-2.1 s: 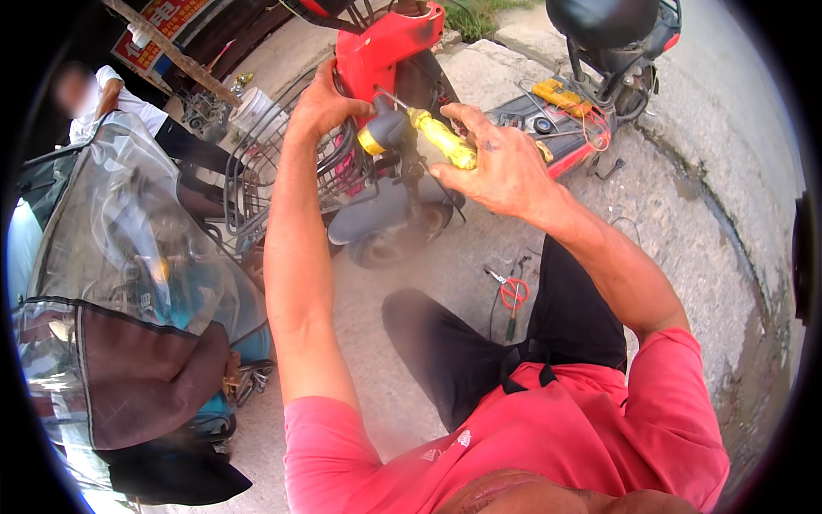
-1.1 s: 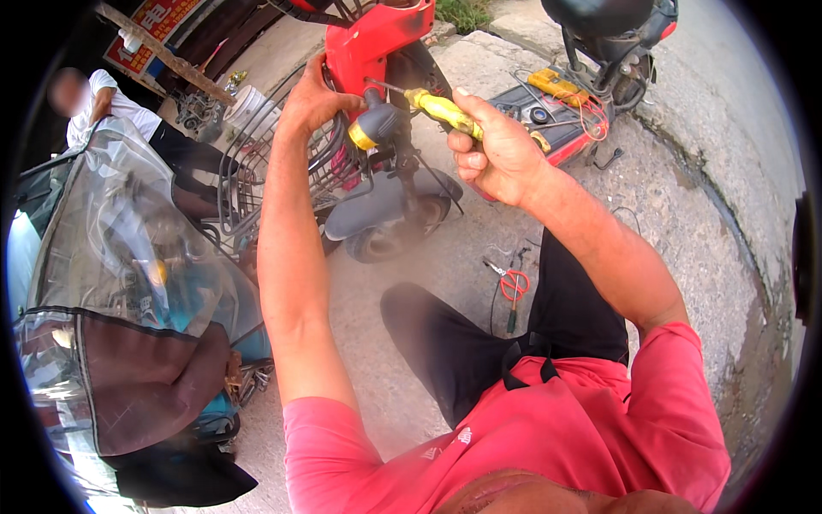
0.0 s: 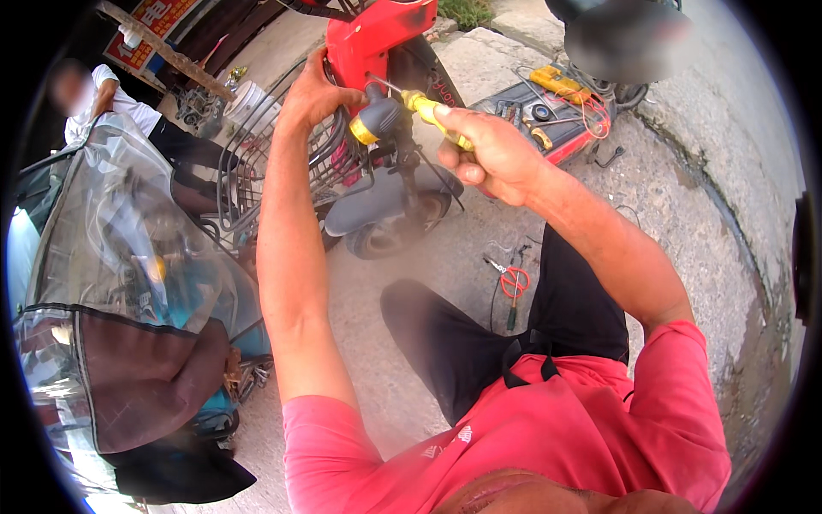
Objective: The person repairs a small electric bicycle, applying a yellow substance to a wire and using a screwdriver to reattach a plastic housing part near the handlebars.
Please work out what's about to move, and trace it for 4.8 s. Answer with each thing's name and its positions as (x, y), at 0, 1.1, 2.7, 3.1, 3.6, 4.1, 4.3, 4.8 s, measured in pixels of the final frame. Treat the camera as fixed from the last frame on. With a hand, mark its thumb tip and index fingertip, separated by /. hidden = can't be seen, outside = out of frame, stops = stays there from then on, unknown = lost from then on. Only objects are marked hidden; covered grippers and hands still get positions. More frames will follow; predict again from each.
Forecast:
right hand: (437, 114)/(423, 123) (430, 116)/(445, 98) (427, 129)/(444, 103) (440, 91)/(425, 113) (445, 78)/(422, 105) (423, 139)/(441, 97) (451, 81)/(426, 125) (430, 106)/(423, 117)

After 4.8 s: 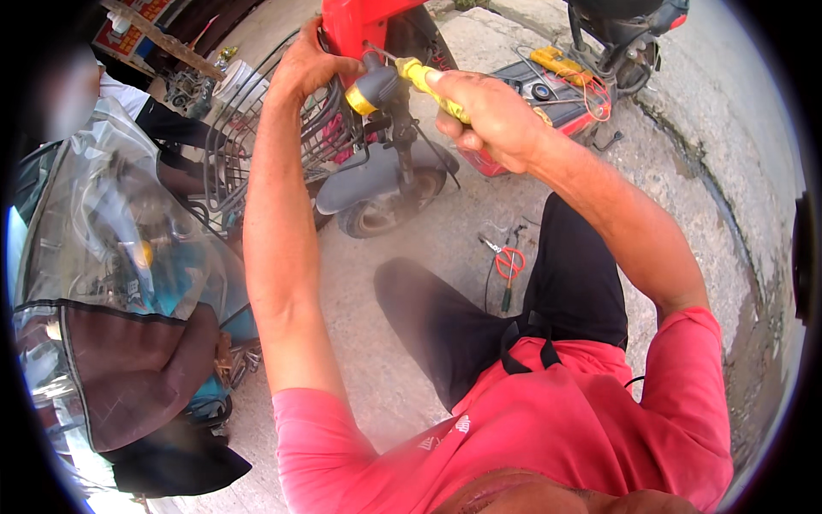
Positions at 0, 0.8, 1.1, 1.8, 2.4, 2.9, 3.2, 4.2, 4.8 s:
yellow-handled screwdriver: (423, 78) (431, 68) (426, 77) (429, 76) (425, 83) (434, 70) (430, 80) (434, 67) (418, 77)
right hand: (433, 74)/(423, 87) (449, 48)/(434, 71) (416, 106)/(441, 52) (433, 98)/(444, 49) (427, 102)/(434, 61) (453, 53)/(435, 75) (434, 106)/(432, 54) (451, 49)/(438, 73) (430, 81)/(425, 61)

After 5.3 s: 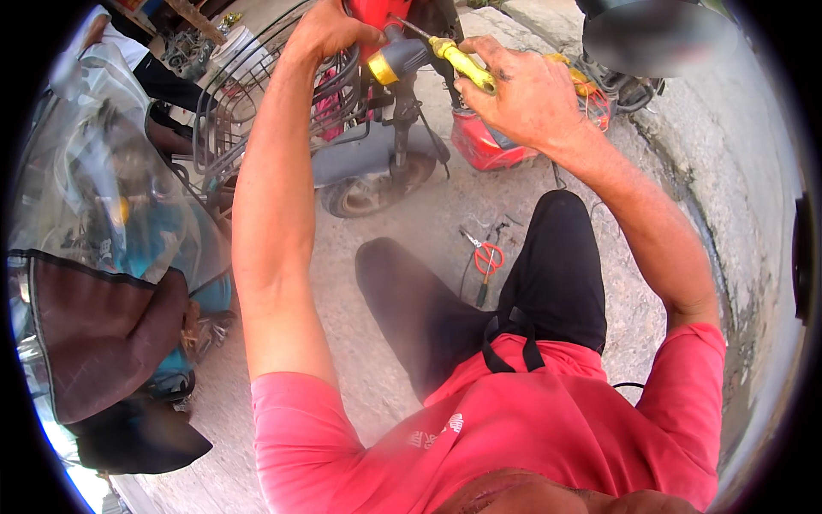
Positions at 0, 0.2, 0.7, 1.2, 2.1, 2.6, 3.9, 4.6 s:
right hand: (462, 80)/(469, 43) (459, 46)/(446, 58) (454, 68)/(462, 26) (473, 37)/(461, 59) (459, 86)/(471, 49) (464, 54)/(467, 38) (469, 45)/(453, 55) (466, 40)/(449, 51)

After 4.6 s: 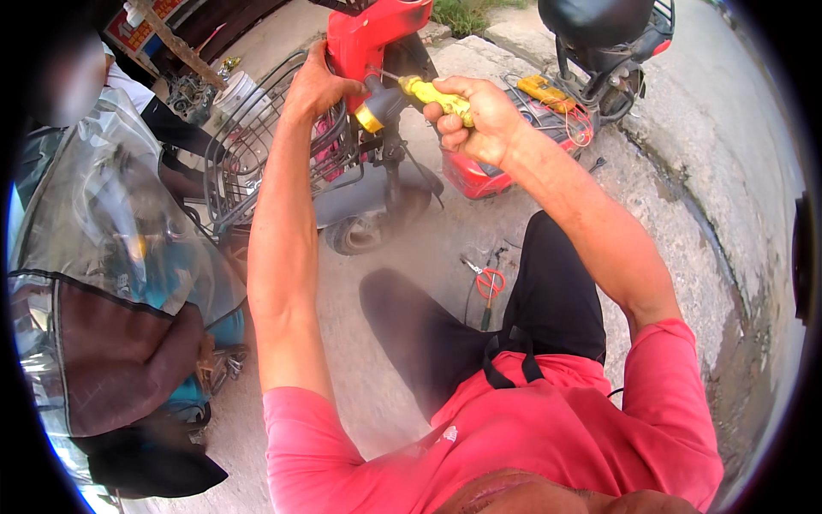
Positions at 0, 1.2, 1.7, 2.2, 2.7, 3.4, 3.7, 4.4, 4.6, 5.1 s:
right hand: (434, 80)/(421, 93) (432, 120)/(429, 81) (425, 103)/(438, 79) (440, 83)/(428, 93) (426, 118)/(426, 89) (425, 122)/(422, 82) (441, 79)/(428, 93) (437, 76)/(425, 90) (415, 103)/(419, 82) (439, 76)/(423, 94)

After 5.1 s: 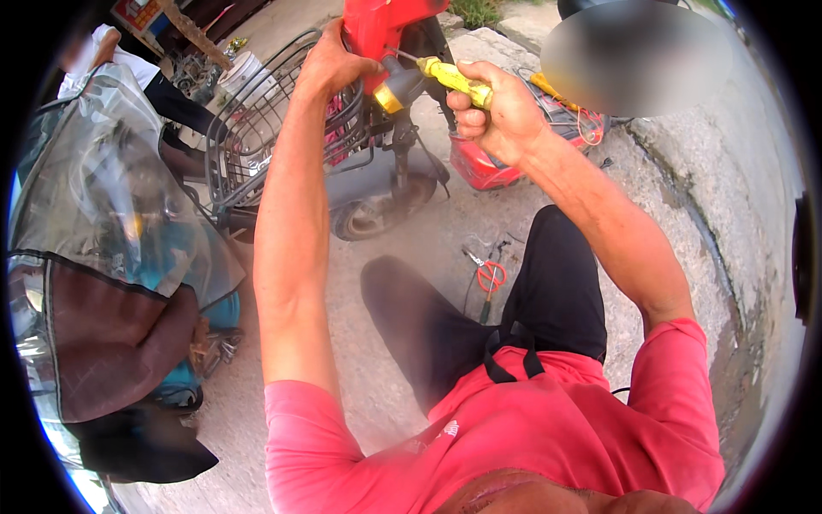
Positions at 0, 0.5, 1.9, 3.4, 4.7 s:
yellow-handled screwdriver: (447, 76) (433, 85) (447, 71) (455, 266) hidden
left hand: (379, 68)/(345, 23) (379, 69)/(343, 24) (378, 68)/(344, 24) (335, 62)/(299, 48) (485, 293)/(480, 288)
right hand: (458, 62)/(441, 80) (437, 109)/(439, 66) (456, 65)/(447, 79) (455, 277)/(459, 276) (461, 308)/(461, 304)

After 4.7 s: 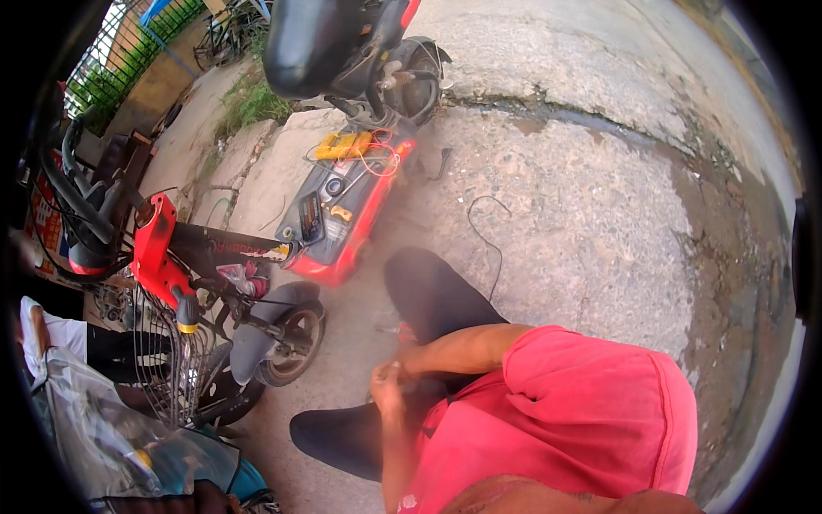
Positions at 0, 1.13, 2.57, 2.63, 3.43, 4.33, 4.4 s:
left hand: (396, 364)/(392, 362) (403, 354)/(403, 353) outside outside (295, 414)/(288, 409) (404, 364)/(392, 356) (403, 365)/(392, 358)
right hand: (400, 380)/(400, 376) (420, 371)/(415, 364) (411, 364)/(409, 349) (411, 363)/(410, 349) (414, 363)/(413, 347) (410, 366)/(408, 354) (410, 366)/(407, 354)

